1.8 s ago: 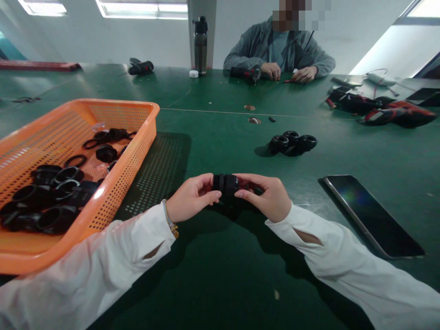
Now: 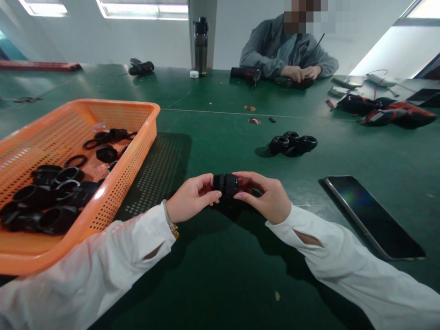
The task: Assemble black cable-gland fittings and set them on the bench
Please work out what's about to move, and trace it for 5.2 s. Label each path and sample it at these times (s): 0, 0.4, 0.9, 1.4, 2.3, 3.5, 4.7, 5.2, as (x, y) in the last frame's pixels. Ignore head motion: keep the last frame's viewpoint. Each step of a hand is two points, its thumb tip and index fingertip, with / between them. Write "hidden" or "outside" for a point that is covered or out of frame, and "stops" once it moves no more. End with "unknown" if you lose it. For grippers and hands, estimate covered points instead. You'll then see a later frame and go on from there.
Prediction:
left hand: (225, 196)/(218, 194) (225, 196)/(218, 194) (224, 196)/(218, 194) (223, 196)/(218, 194) (225, 195)/(218, 193) (225, 194)/(217, 194) (227, 201)/(220, 209) (226, 188)/(217, 180)

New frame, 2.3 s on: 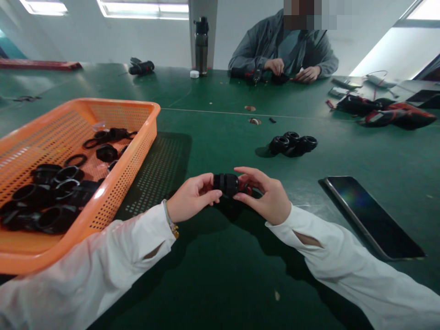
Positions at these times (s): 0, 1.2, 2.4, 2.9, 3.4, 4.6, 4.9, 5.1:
left hand: (225, 195)/(218, 193) (225, 194)/(217, 194) (227, 201)/(220, 209) (226, 188)/(217, 180) (228, 193)/(225, 184) (229, 192)/(226, 185) (229, 194)/(226, 190) (230, 197)/(226, 189)
right hand: (234, 194)/(230, 173) (233, 192)/(228, 178) (229, 197)/(225, 185) (230, 195)/(226, 178) (232, 194)/(227, 176) (231, 195)/(226, 177) (228, 202)/(225, 181) (229, 205)/(226, 184)

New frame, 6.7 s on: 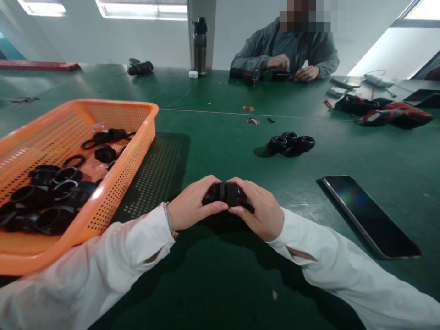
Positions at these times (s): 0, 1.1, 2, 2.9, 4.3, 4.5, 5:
left hand: (233, 202)/(222, 195) (231, 197)/(225, 190) (232, 203)/(225, 186) (232, 198)/(224, 189) (232, 198)/(222, 196) (231, 196)/(221, 197) (232, 200)/(224, 191)

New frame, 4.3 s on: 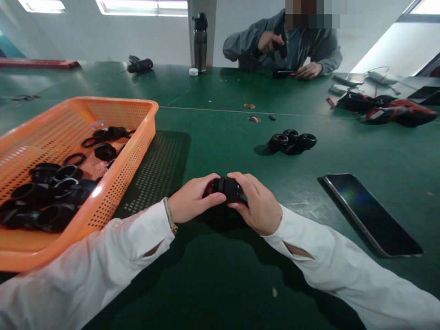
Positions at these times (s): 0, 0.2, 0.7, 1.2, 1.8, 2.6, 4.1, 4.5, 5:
left hand: (233, 195)/(222, 194) (231, 193)/(221, 195) (232, 198)/(224, 189) (234, 203)/(225, 188) (230, 190)/(223, 183) stops

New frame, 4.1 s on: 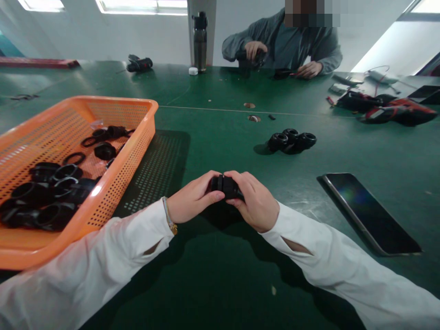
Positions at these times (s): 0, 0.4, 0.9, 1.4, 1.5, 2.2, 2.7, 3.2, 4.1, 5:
black cable gland with cap nut: (224, 186) (225, 187) (225, 188) (224, 186) (223, 186) (226, 187) (226, 186) (225, 187) (227, 188) (243, 162)
left hand: (228, 192)/(225, 184) (229, 196)/(225, 183) (229, 200)/(223, 183) (229, 193)/(224, 184) (230, 193)/(225, 184) (233, 199)/(226, 184) (232, 199)/(225, 183) (231, 201)/(226, 180) (228, 202)/(225, 184) (221, 191)/(222, 163)
right hand: (226, 192)/(220, 178) (226, 196)/(222, 179) (229, 194)/(222, 179) (226, 194)/(219, 177) (225, 194)/(219, 178) (228, 195)/(223, 181) (228, 192)/(223, 179) (226, 197)/(220, 174) (228, 192)/(224, 181) (241, 167)/(238, 148)

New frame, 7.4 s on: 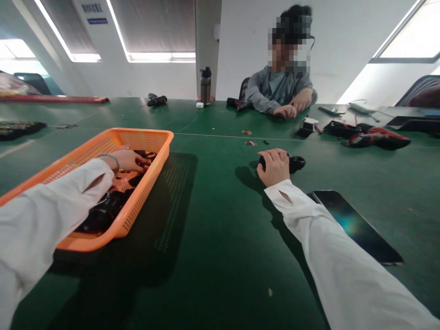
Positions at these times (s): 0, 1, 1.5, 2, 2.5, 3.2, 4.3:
black threaded gland body: hidden (213, 199) (212, 193) (207, 190) (208, 199) (208, 193) (216, 193)
black domed cap nut: hidden (223, 201) (229, 191) (232, 188) (235, 189) (231, 190) (227, 195)
left hand: (149, 164)/(145, 164) (214, 201)/(220, 201) (212, 202)/(215, 186) (210, 196)/(220, 185) (210, 204)/(214, 189) (207, 196)/(203, 185) (219, 194)/(211, 183)
right hand: (260, 163)/(257, 155) (224, 201)/(218, 206) (226, 198)/(225, 187) (230, 195)/(230, 183) (233, 197)/(228, 183) (231, 196)/(229, 182) (225, 205)/(224, 188)

